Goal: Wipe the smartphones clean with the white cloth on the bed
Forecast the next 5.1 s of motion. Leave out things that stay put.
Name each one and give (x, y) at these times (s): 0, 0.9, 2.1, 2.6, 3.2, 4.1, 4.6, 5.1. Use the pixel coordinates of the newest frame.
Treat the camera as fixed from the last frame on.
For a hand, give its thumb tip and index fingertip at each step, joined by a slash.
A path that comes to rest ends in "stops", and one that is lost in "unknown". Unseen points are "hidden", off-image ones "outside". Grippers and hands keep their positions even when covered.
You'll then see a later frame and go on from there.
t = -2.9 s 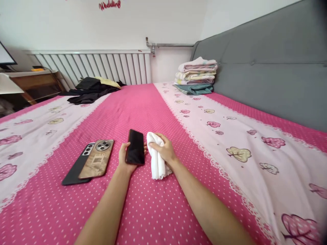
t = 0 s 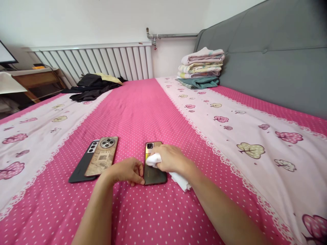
white cloth: (171, 173) (162, 169) (162, 171) stops
left hand: (144, 183)/(141, 178) (150, 168)/(139, 173) (147, 159)/(141, 163) stops
right hand: (158, 164)/(152, 158) (152, 155)/(149, 148) (150, 157)/(148, 149) stops

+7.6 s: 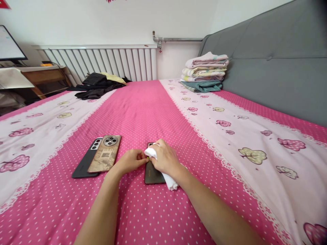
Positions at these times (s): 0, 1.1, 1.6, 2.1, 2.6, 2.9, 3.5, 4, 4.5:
white cloth: hidden (171, 191) (168, 174) (167, 159) (167, 170) (162, 184) (165, 167) (173, 169) (179, 180)
left hand: (149, 159)/(143, 162) (141, 169)/(145, 163) (139, 167)/(144, 164) (140, 166)/(144, 163) (139, 166)/(144, 163) (140, 166)/(144, 164) (140, 165)/(144, 162) (141, 165)/(144, 162) (147, 161)/(144, 161)

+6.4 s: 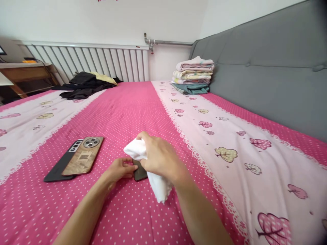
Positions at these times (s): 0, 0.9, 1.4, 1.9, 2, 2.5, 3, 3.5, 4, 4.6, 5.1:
white cloth: (152, 171) (162, 160) (161, 160) (162, 164) (160, 165) (141, 159) (138, 188) (133, 203) (129, 159) (141, 217) (127, 187)
smartphone with dark iridescent back: (140, 167) (193, 139) stops
smartphone in tan patterned case: (84, 156) (84, 156) (85, 159) (120, 176) (120, 178) (119, 180) (118, 182) (118, 181) (119, 184) (117, 184) (113, 187)
right hand: (144, 160)/(138, 141) (156, 147)/(152, 126) (155, 147)/(153, 132) (153, 152)/(150, 142) (150, 153)/(145, 144) (138, 158)/(129, 150) (130, 189)/(124, 177) (129, 206)/(116, 198) (115, 159)/(114, 156) (124, 205)/(123, 195) (109, 178)/(111, 170)

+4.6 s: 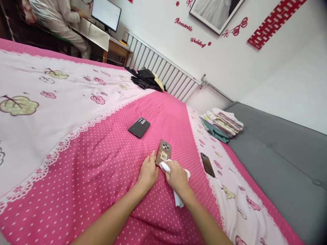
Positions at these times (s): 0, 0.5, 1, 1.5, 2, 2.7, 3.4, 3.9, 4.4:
white cloth: (174, 180) (167, 161) (171, 154) (171, 179) (167, 155) (176, 162) (171, 164) (173, 155) (174, 155)
smartphone in tan patterned case: (163, 154) (160, 153) (164, 153) (164, 154) (162, 153) (167, 153) (176, 155) (178, 149) (178, 148)
left hand: (154, 166)/(154, 152) (154, 167)/(152, 152) (155, 167)/(154, 152) (155, 167)/(154, 152) (153, 168)/(153, 151) (154, 167)/(154, 152) (157, 165)/(156, 154) (160, 164)/(160, 156) (160, 163)/(161, 157)
right hand: (167, 168)/(165, 163) (161, 149)/(160, 145) (169, 143)/(170, 143) (165, 167)/(163, 163) (161, 148)/(160, 146) (172, 149)/(173, 149) (163, 154)/(165, 151) (164, 150)/(167, 142) (169, 146)/(166, 143)

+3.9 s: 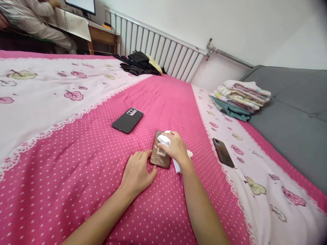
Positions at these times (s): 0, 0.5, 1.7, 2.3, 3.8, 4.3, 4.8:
right hand: (159, 145)/(162, 135) (163, 139)/(161, 136) (162, 145)/(164, 135) stops

